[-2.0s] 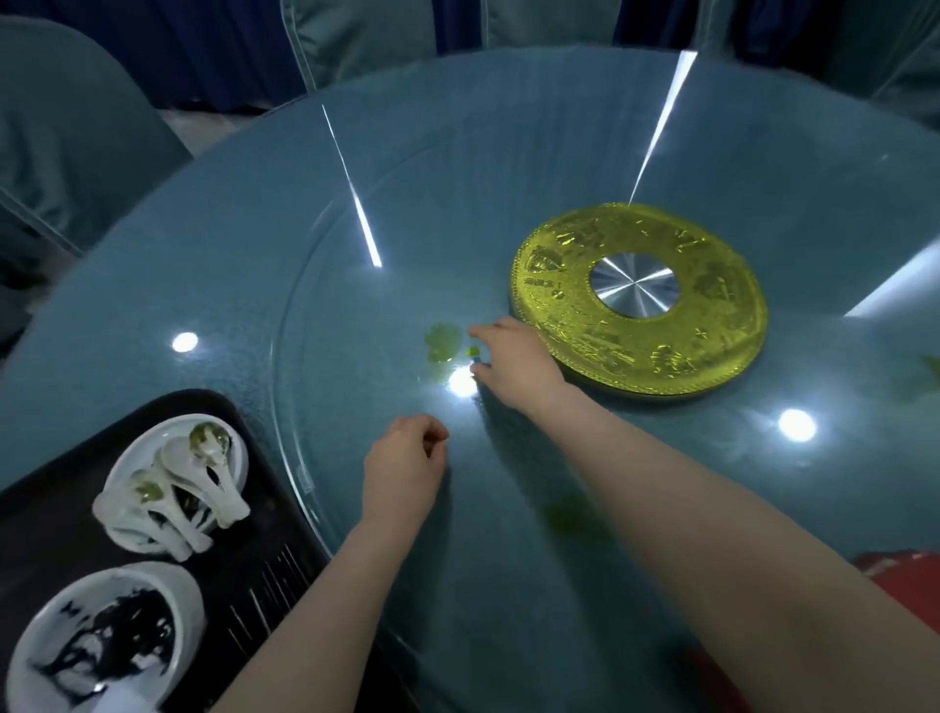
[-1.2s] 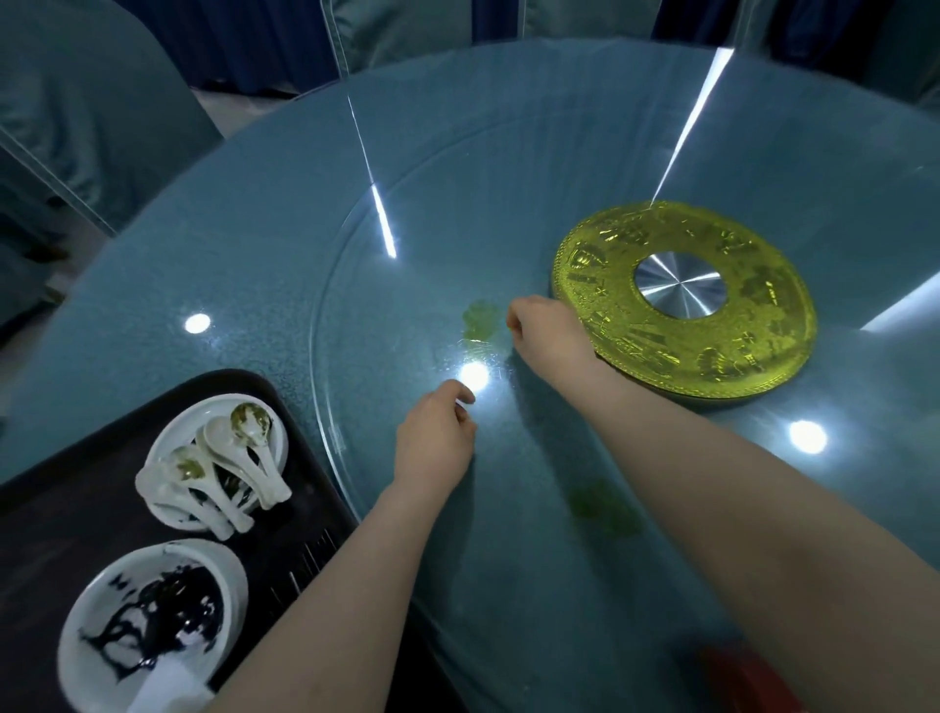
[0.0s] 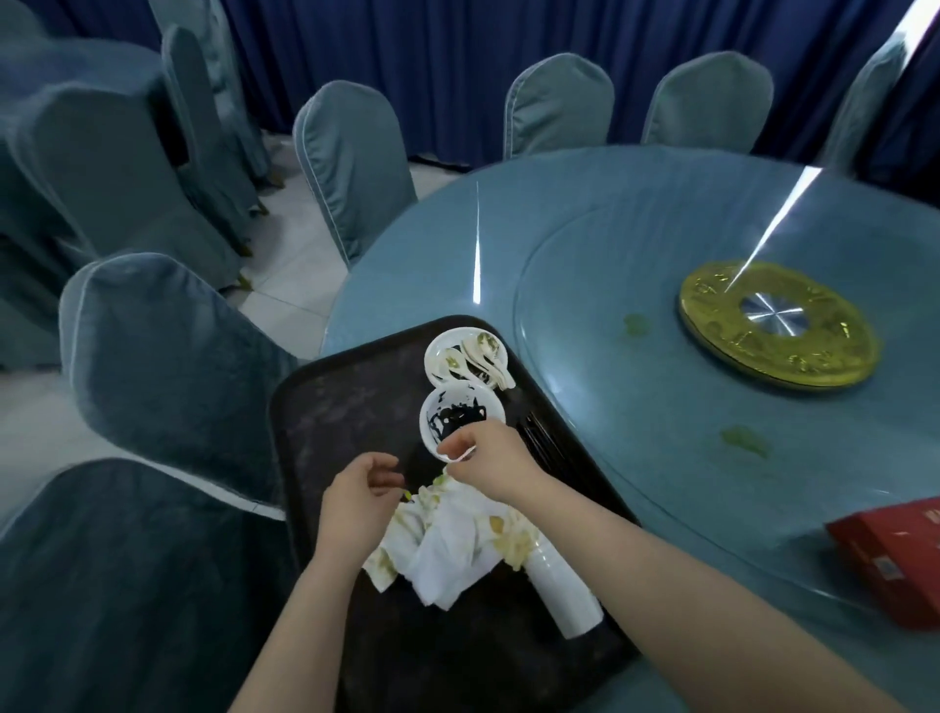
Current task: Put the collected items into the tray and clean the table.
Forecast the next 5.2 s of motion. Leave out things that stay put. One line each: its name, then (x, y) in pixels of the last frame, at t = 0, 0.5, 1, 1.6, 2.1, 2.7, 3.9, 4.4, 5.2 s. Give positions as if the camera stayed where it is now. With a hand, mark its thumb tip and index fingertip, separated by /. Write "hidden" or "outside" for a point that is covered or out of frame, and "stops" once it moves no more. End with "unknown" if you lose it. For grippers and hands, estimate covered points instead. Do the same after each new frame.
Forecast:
red tissue box: (899, 556) (899, 556) (899, 556) (899, 556) outside (931, 565) outside (931, 551) (931, 551)
white wiping tissue: outside outside outside outside outside outside outside outside (730, 617)
small green food scrap: (407, 495) (352, 480) stops
left hand: (397, 492)/(399, 465) (432, 471)/(444, 450) (636, 482)/(655, 471) (820, 517)/(830, 486) outside/(896, 491) outside/(896, 492) (918, 507)/(884, 451) (818, 479)/(805, 445) (555, 512)/(557, 479)
right hand: (450, 466)/(438, 452) (537, 457)/(528, 448) (860, 545)/(853, 527) outside outside outside outside outside (685, 512)/(692, 520)

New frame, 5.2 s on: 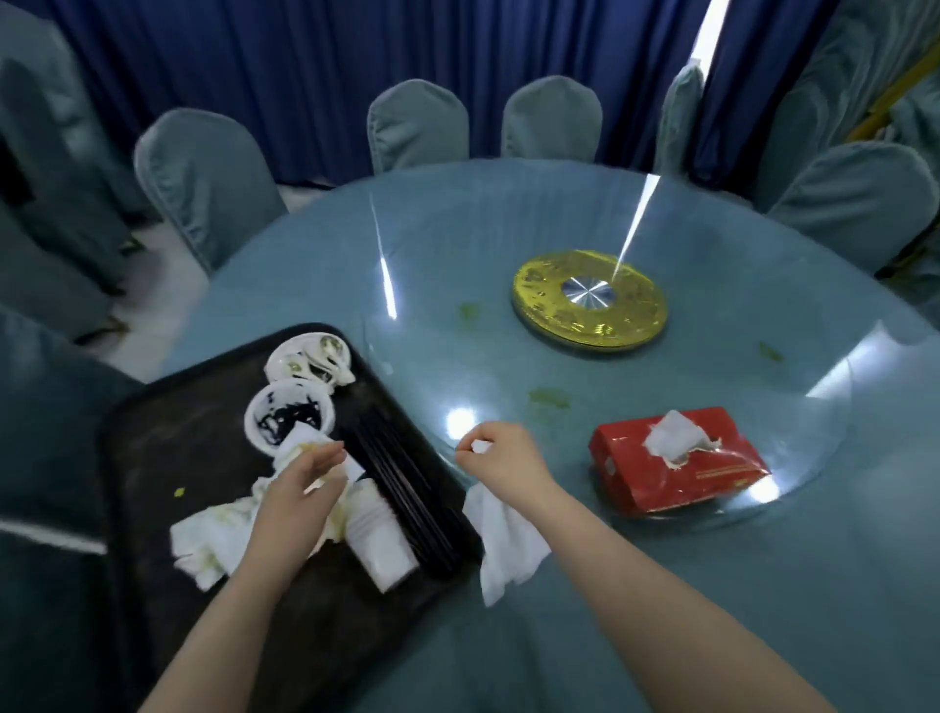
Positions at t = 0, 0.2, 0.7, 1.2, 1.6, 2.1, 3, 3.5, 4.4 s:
white wiping tissue: (502, 537) (387, 552) (380, 514) (467, 479) (523, 471) (536, 426) (530, 391) (616, 419) (524, 368)
left hand: (342, 473)/(346, 445) (241, 502)/(242, 476) (273, 488)/(273, 460) (455, 470)/(444, 461) (485, 454)/(488, 434) (472, 433)/(448, 369) (482, 446)/(478, 383) (472, 415)/(465, 370) (489, 425)/(460, 355)
right hand: (459, 455)/(457, 459) (343, 477)/(335, 479) (406, 452)/(374, 420) (470, 437)/(485, 395) (553, 451)/(547, 441) (522, 450)/(547, 419) (520, 415)/(537, 387) (611, 448)/(627, 420) (526, 391)/(529, 365)

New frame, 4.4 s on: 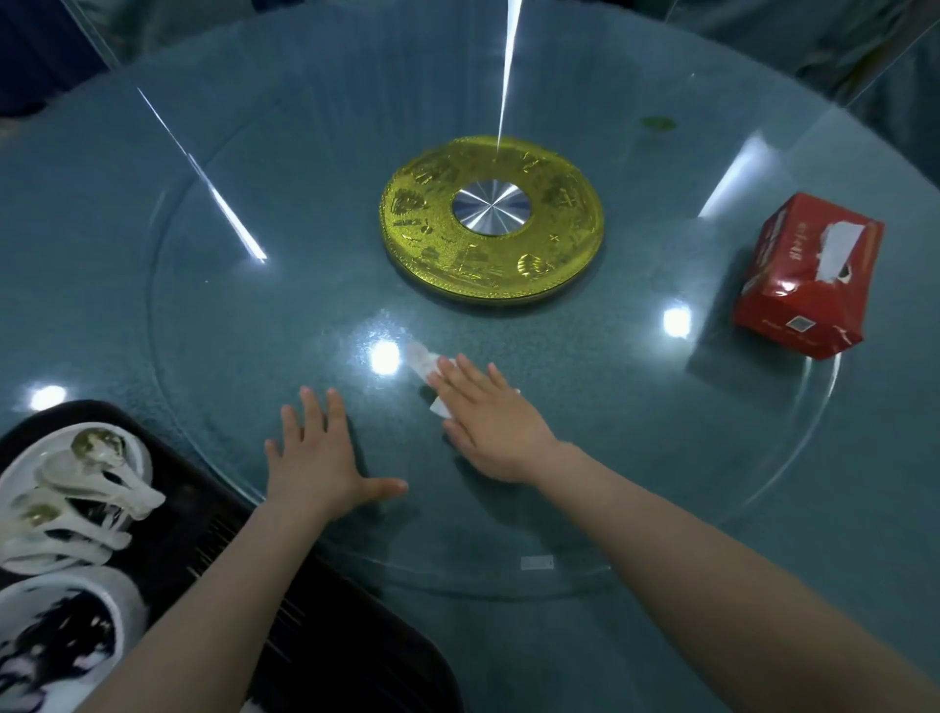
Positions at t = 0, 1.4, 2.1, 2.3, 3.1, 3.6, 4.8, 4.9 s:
white wiping tissue: (432, 376) (372, 338) (574, 425) (627, 428) (479, 379) (714, 390) (562, 397) (555, 419)
left hand: (407, 483)/(326, 384) (374, 471)/(302, 367) (314, 437)/(226, 370) (295, 442)/(249, 382) (333, 519)/(262, 420) (430, 484)/(373, 390) (486, 564)/(455, 437) (488, 564)/(457, 436)
right hand: (446, 414)/(436, 366) (412, 372)/(368, 334) (637, 483)/(577, 428) (679, 496)/(627, 429) (552, 476)/(497, 405) (756, 475)/(723, 411) (601, 448)/(567, 409) (609, 474)/(566, 435)

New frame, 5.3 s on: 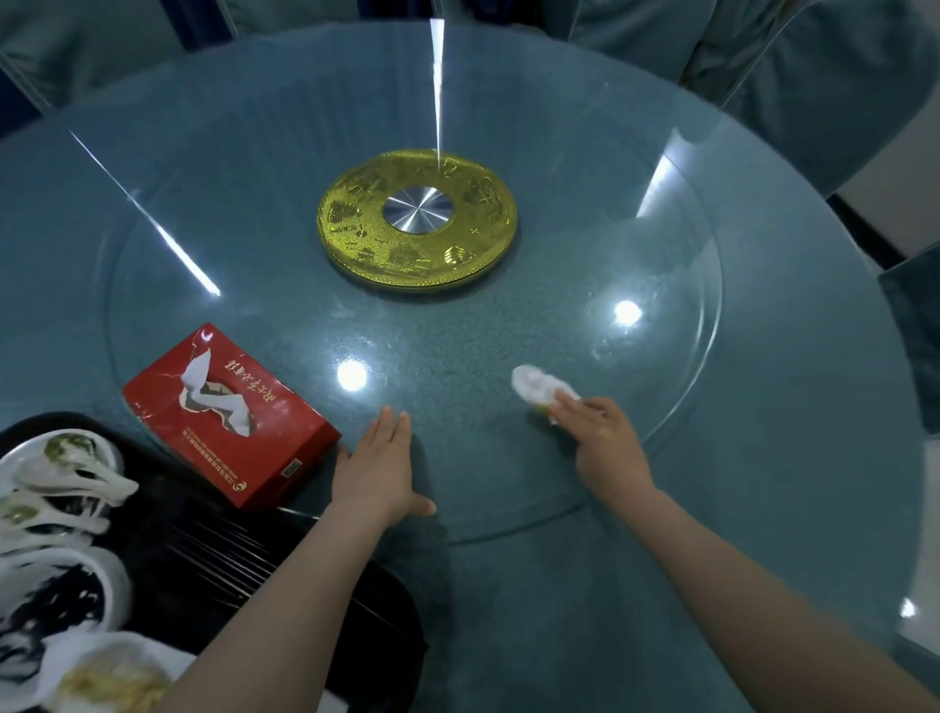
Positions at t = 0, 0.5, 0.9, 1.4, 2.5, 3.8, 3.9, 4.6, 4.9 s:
white wiping tissue: (540, 388) (521, 364) (413, 491) outside outside stops
left hand: (433, 504)/(400, 404) (427, 499)/(398, 416) (300, 598)/(253, 527) outside outside outside outside outside unknown
right hand: (600, 449)/(557, 416) (542, 415)/(525, 369) (472, 493)/(420, 462) (185, 694)/(167, 657) (379, 665)/(356, 666) outside/(160, 675) outside unknown

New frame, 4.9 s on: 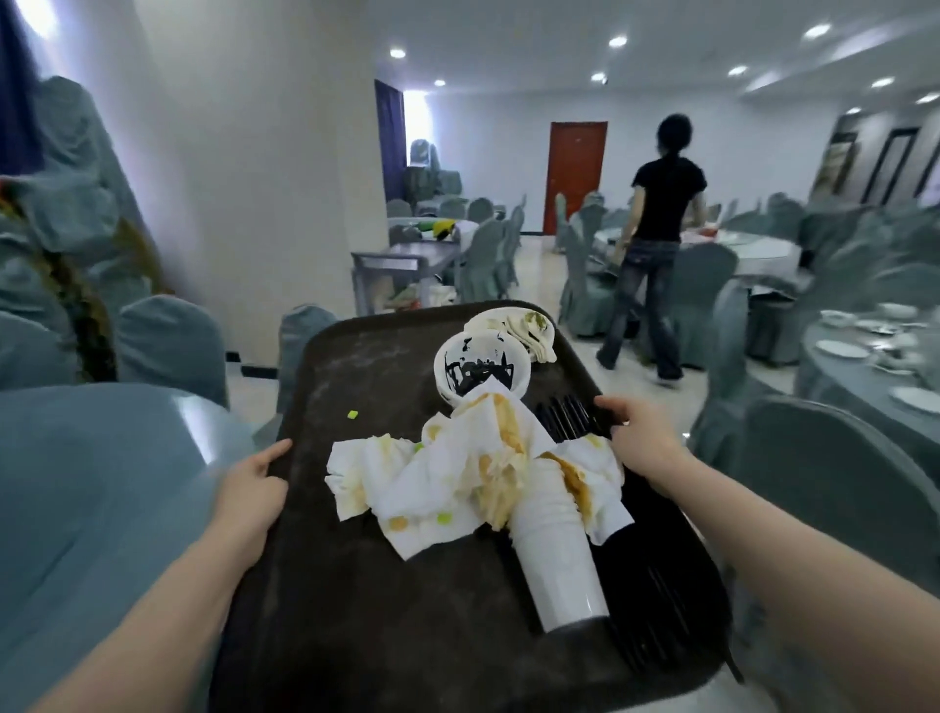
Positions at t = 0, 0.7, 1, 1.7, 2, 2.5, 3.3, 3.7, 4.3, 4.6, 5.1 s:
left hand: (278, 492)/(286, 439) (514, 375)/(517, 353) (518, 339)/(521, 322) (472, 286)/(471, 276) (461, 260)/(460, 253) (433, 242)/(431, 237) (399, 248)/(399, 245) (394, 253)/(394, 252) (395, 247)/(393, 245) stops
right hand: (617, 438)/(593, 399) (738, 385)/(720, 364) (702, 337)/(690, 321) (579, 277)/(572, 269) (551, 257)/(545, 251) (504, 243)/(502, 238) (460, 249)/(457, 247) (453, 250)/(450, 248) (454, 248)/(451, 248) (454, 246)/(452, 249) (435, 252)/(437, 260)

